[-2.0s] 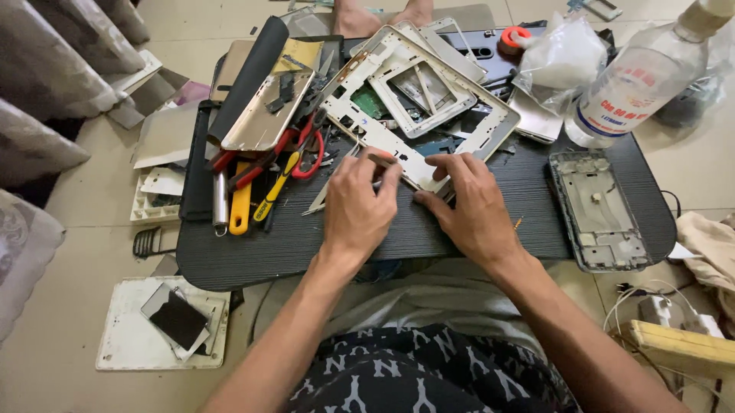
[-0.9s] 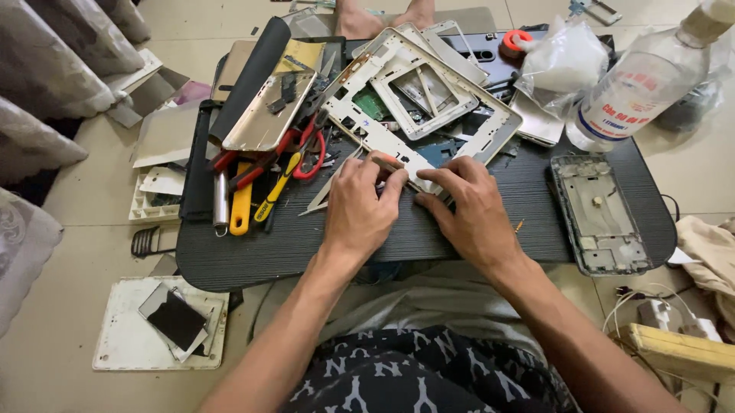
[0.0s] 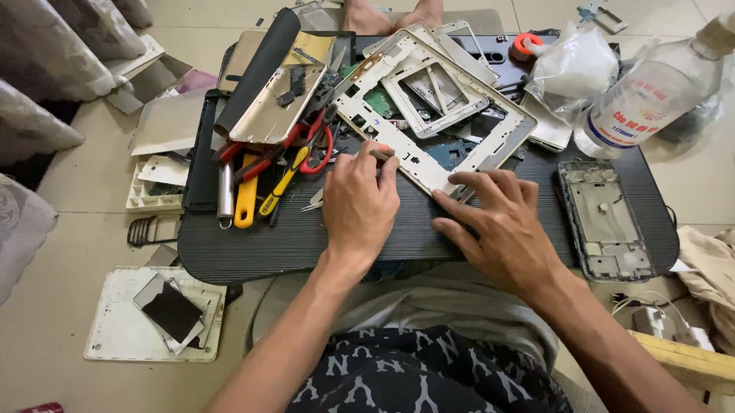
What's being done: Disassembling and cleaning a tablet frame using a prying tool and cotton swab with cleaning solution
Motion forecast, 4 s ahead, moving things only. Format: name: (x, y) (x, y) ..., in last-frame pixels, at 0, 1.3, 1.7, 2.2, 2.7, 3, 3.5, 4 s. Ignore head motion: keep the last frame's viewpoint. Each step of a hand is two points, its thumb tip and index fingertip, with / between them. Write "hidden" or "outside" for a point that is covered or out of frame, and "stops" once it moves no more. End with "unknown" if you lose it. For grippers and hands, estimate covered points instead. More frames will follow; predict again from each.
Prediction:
small metal prying tool: (382, 155) (402, 166) (400, 163) (404, 165) (411, 169) (402, 164) stops
left hand: (393, 160)/(388, 160) (417, 172)/(411, 170) (418, 171)/(413, 170) (420, 175)/(415, 172) (428, 181)/(425, 179) (417, 172)/(418, 172) stops
right hand: (436, 224)/(434, 194) (471, 175)/(517, 142) (477, 162)/(492, 162) (475, 163)/(489, 171) stops

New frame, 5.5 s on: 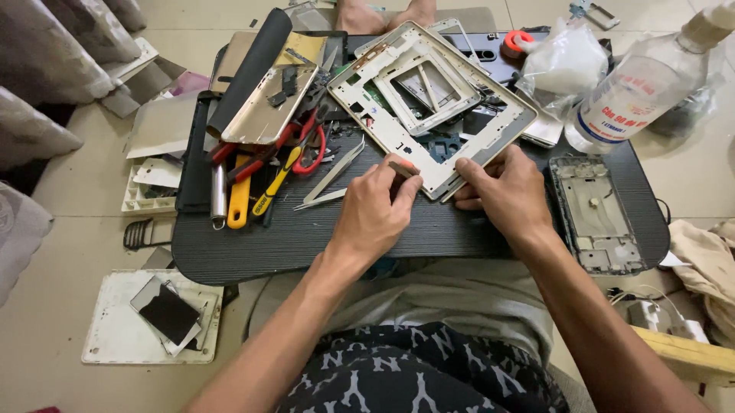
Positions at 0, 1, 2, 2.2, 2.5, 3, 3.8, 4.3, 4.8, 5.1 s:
small metal prying tool: (403, 170) (388, 167) (379, 163) (385, 165) (384, 151) (381, 142) (386, 150) (397, 161) (385, 152) (384, 153)
left hand: (417, 176)/(417, 178) (401, 170)/(402, 171) (402, 168)/(404, 169) (408, 170)/(399, 176) (409, 156)/(402, 163) (399, 149)/(393, 157) (410, 152)/(403, 169) (425, 170)/(419, 175) (407, 153)/(404, 171) (401, 152)/(394, 180)
right hand: (463, 159)/(481, 169) (462, 160)/(479, 170) (436, 193)/(443, 193) (458, 176)/(459, 200) (427, 196)/(449, 174) (429, 194)/(446, 175) (428, 195)/(448, 174) (431, 196)/(435, 191) (470, 175)/(457, 190) (463, 174)/(482, 165)

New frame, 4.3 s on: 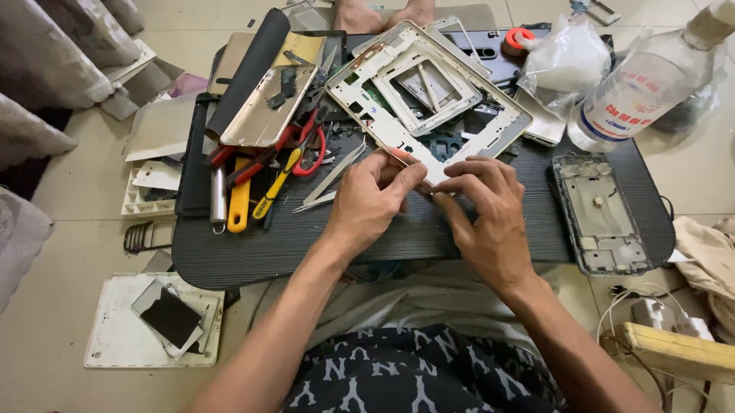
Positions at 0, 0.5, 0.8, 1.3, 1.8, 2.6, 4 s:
white tablet frame: (428, 108) (432, 107) (430, 109) (428, 113) (449, 96) (431, 117) (431, 117)
small metal prying tool: (399, 159) (386, 151) (386, 152) (391, 152) (352, 153) hidden hidden
plastic bag of cotton wool: (567, 61) (567, 61) (567, 61) (567, 61) (567, 61) (567, 61) (426, 163)
left hand: (427, 169)/(420, 174) (409, 152)/(406, 170) (403, 151)/(396, 179) (401, 162)/(394, 151) (347, 177)/(348, 148) (389, 188)/(395, 183) (378, 172)/(376, 146)
right hand: (433, 195)/(437, 190) (473, 174)/(459, 189) (465, 173)/(485, 164) (480, 149)/(487, 155) (487, 176)/(481, 182) (482, 174)/(465, 200) (464, 204)/(495, 203)

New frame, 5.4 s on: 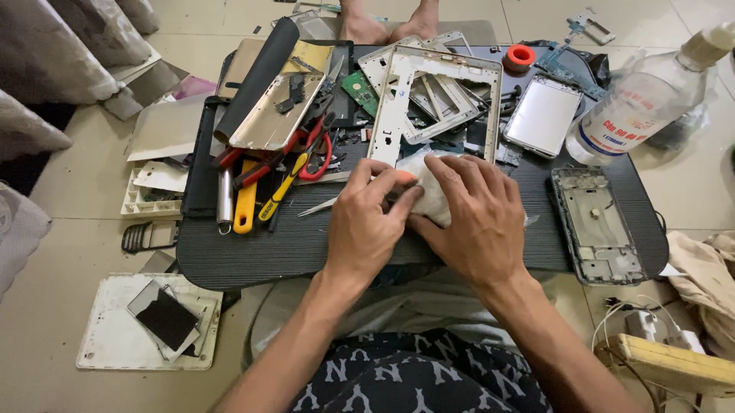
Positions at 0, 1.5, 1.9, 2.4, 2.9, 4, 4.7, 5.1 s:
plastic bag of cotton wool: (432, 184) (424, 178) (422, 178) (417, 177) (431, 148) (347, 93) stops
small cotton wad: hidden hidden (357, 162) (356, 167) (349, 162) (396, 180) (445, 190) (479, 196)
left hand: (417, 194)/(411, 181) (391, 180)/(391, 180) (362, 163)/(364, 168) (356, 174)/(360, 169) (358, 163)/(365, 173) (398, 193)/(399, 182) (411, 189)/(408, 200) (347, 181)/(346, 170)
right hand: (415, 213)/(431, 155) (419, 200)/(427, 175) (417, 198)/(427, 177) (414, 200)/(426, 177) (421, 174)/(419, 149) (393, 210)/(394, 171) (412, 196)/(407, 188) (477, 196)/(483, 181)

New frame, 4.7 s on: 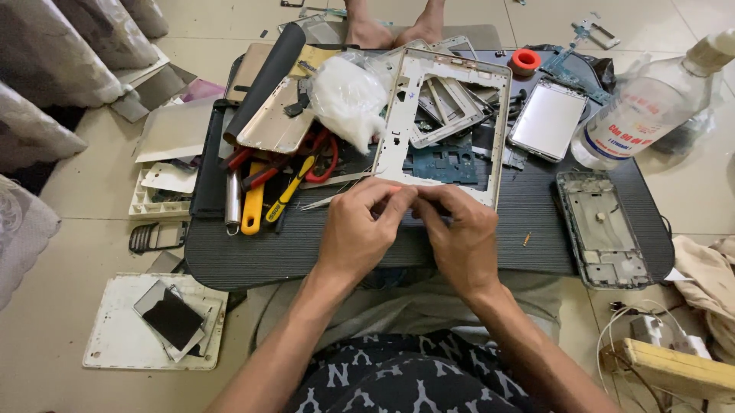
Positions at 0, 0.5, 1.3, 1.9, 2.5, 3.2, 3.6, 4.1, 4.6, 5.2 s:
clear bottle of cleaning alcohol: (642, 109) (642, 109) (642, 109) (642, 109) (642, 109) (642, 109) (642, 109) (638, 109) (576, 185) (571, 190)
curved metal tweezers: (335, 179) (342, 170) (355, 152) (449, 198) (446, 204) (448, 205) (442, 201) (439, 199) (440, 198) (444, 204)
small cotton wad: (447, 194) (481, 201) (489, 192) (475, 197) (466, 205) (468, 201) (456, 198) (454, 196) (455, 196) (460, 199)
left hand: (414, 193)/(411, 204) (351, 185)/(350, 175) (344, 167)/(348, 150) (445, 205)/(443, 207) (442, 207)/(439, 224) (442, 211)/(443, 220) (438, 206)/(433, 218) (432, 204)/(430, 211) (435, 205)/(432, 210) (438, 208)/(431, 219)
right hand: (414, 200)/(410, 192) (479, 201)/(485, 185) (491, 196)/(490, 185) (471, 202)/(479, 198) (461, 207)/(473, 192) (473, 206)/(477, 198) (562, 159)/(601, 158) (593, 131)/(672, 85) (548, 205)/(565, 153) (557, 213)/(548, 157)

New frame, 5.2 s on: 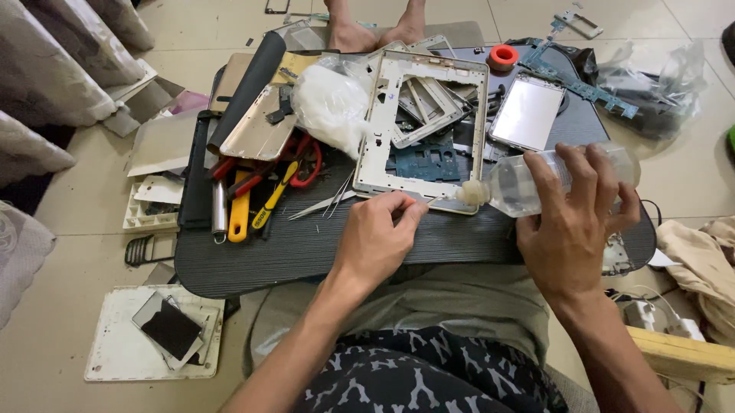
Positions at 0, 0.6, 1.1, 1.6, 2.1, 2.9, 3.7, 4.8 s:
white tablet frame: (423, 131) (423, 131) (423, 131) (423, 131) (423, 131) (423, 131) (421, 147) (446, 149)
plastic bag of cotton wool: (332, 103) (332, 103) (332, 103) (332, 103) (332, 103) (332, 103) (332, 103) (318, 60)
clear bottle of cleaning alcohol: (554, 182) (554, 181) (561, 166) (649, 104) (620, 110) stops
curved metal tweezers: (427, 203) (428, 203) (428, 204) (426, 204) (416, 195) (352, 207) (353, 201) (355, 207)
small cotton wad: (443, 197) (448, 195) (442, 198) (442, 199) (430, 189) (366, 198) stops
left hand: (421, 208)/(416, 219) (421, 209)/(417, 219) (421, 209)/(419, 222) (422, 210)/(420, 222) (409, 205)/(406, 207) (353, 213)/(349, 212) (353, 208)/(347, 209) (356, 214)/(351, 214)
right hand: (542, 207)/(529, 151) (548, 206)/(528, 154) (536, 182)/(555, 131) (613, 116)/(688, 85) (536, 184)/(556, 148) (416, 224)/(411, 194) (422, 229)/(429, 204) (351, 102)/(355, 97)

